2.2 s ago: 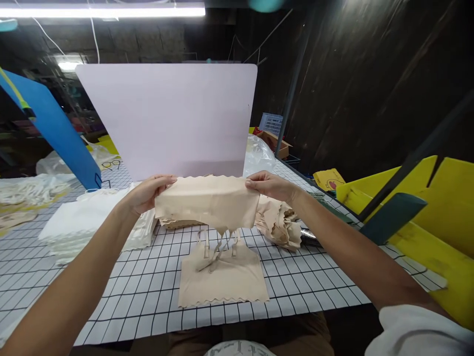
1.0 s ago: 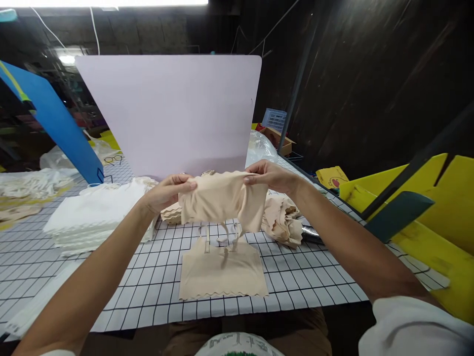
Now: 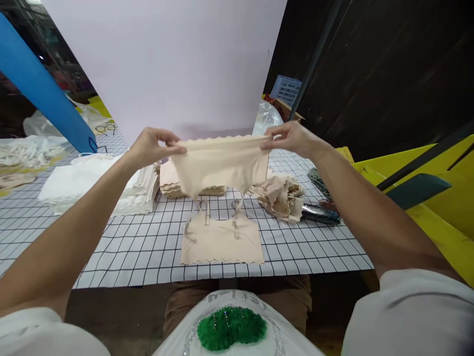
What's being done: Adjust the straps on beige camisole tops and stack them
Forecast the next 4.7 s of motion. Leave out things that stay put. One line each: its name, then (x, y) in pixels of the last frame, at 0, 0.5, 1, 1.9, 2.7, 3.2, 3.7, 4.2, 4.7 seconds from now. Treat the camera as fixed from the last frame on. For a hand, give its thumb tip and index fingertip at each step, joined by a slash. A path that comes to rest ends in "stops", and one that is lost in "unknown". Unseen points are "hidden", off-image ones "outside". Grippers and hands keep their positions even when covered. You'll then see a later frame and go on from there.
beige camisole top: (220, 164) (223, 206) (221, 237) (222, 240) (219, 237) (218, 243) stops
right hand: (259, 146)/(267, 147) (257, 203)/(261, 205) (257, 251)/(255, 249) (200, 203)/(208, 209) (214, 213)/(212, 215) (207, 240)/(200, 237) (198, 228)/(206, 232) (205, 219)/(203, 209) (213, 216)/(213, 220)

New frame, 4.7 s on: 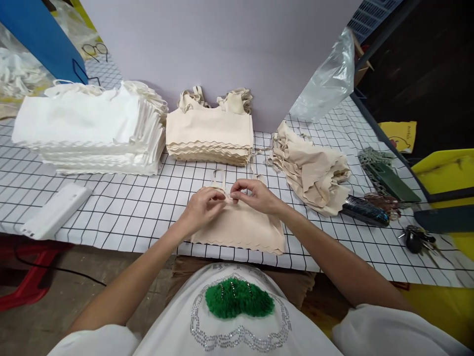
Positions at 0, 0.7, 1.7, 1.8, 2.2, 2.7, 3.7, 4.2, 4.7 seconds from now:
left hand: (224, 203)/(225, 202) (224, 208)/(219, 206) (227, 209)/(225, 212) (226, 209)/(224, 212) (227, 208)/(224, 212) (227, 208)/(223, 213) (227, 208)/(218, 214) (228, 197)/(225, 194) (249, 173)/(254, 175)
right hand: (231, 195)/(231, 198) (232, 199)/(230, 202) (228, 202)/(229, 206) (228, 203)/(228, 206) (227, 204)/(227, 208) (227, 204)/(226, 208) (217, 173)/(223, 180) (265, 168)/(259, 170) (262, 178)/(260, 182)

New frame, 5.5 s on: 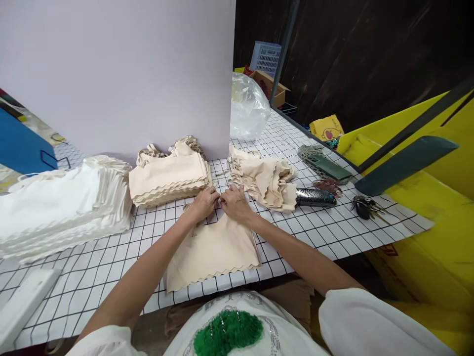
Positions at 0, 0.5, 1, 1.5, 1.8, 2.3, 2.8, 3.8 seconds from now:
left hand: (214, 200)/(219, 202) (209, 214)/(208, 216) (205, 227)/(204, 227) (216, 222)/(214, 223) (217, 221)/(217, 220) (215, 220)/(212, 222) (223, 228)/(221, 225) (228, 232)/(223, 238)
right hand: (223, 200)/(222, 204) (227, 200)/(225, 204) (224, 211)/(217, 208) (220, 217)/(222, 221) (223, 217)/(223, 220) (222, 218)/(223, 221) (222, 217)/(222, 221) (224, 227)/(224, 233)

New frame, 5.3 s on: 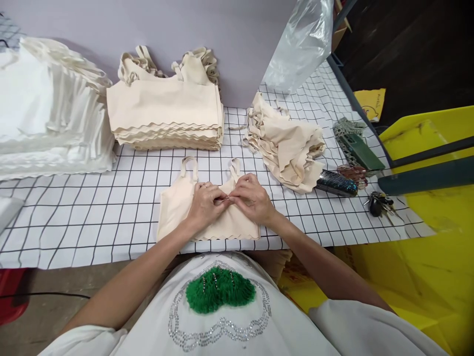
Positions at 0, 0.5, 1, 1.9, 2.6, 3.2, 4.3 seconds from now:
beige camisole top: hidden hidden hidden (295, 141) (342, 100) (245, 163) (176, 117)
left hand: (232, 197)/(226, 203) (231, 200)/(228, 203) (232, 202)/(226, 194) (187, 211)/(190, 190) (199, 207)/(203, 190) unknown
right hand: (230, 196)/(229, 201) (236, 197)/(236, 205) (235, 157)/(239, 164) (286, 165)/(282, 161) (386, 65)/(357, 98) unknown

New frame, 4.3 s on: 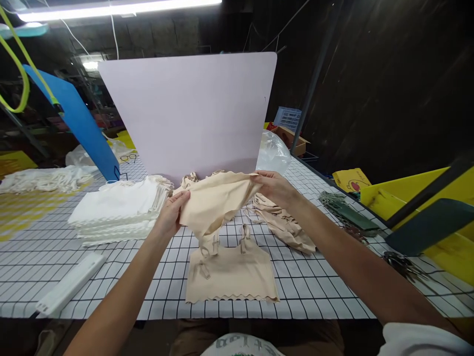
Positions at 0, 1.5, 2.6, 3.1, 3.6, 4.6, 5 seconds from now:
beige camisole top: (216, 201) (227, 204) (243, 204) (236, 186) (237, 198) (230, 260) (228, 270)
left hand: (194, 192)/(194, 194) (204, 205)/(197, 210) (207, 210)/(206, 210) (193, 179)/(183, 189) (191, 189)/(183, 196) (189, 274)/(203, 275) (197, 235)/(200, 236)
right hand: (248, 177)/(245, 181) (238, 169)/(241, 177) (262, 162)/(268, 165) (282, 161)/(284, 161) (286, 167)/(282, 176) (270, 273)/(270, 282) (246, 272)/(246, 267)

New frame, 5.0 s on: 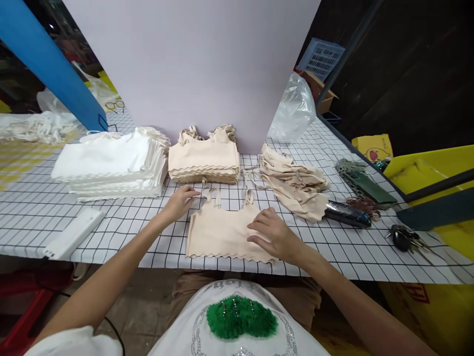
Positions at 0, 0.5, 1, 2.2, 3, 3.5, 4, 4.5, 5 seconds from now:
left hand: (196, 198)/(200, 199) (208, 188)/(204, 190) (213, 193)/(211, 195) (216, 218)/(211, 214) (223, 223)/(219, 225) (223, 223)/(218, 226) (223, 224)/(218, 226) (221, 221)/(211, 226) (217, 220)/(212, 218)
right hand: (248, 237)/(247, 232) (222, 212)/(219, 213) (211, 179)/(214, 180) (217, 204)/(218, 207) (225, 215)/(226, 220) (224, 215)/(226, 222) (224, 215)/(226, 222) (218, 215)/(217, 222) (211, 186)/(209, 187)

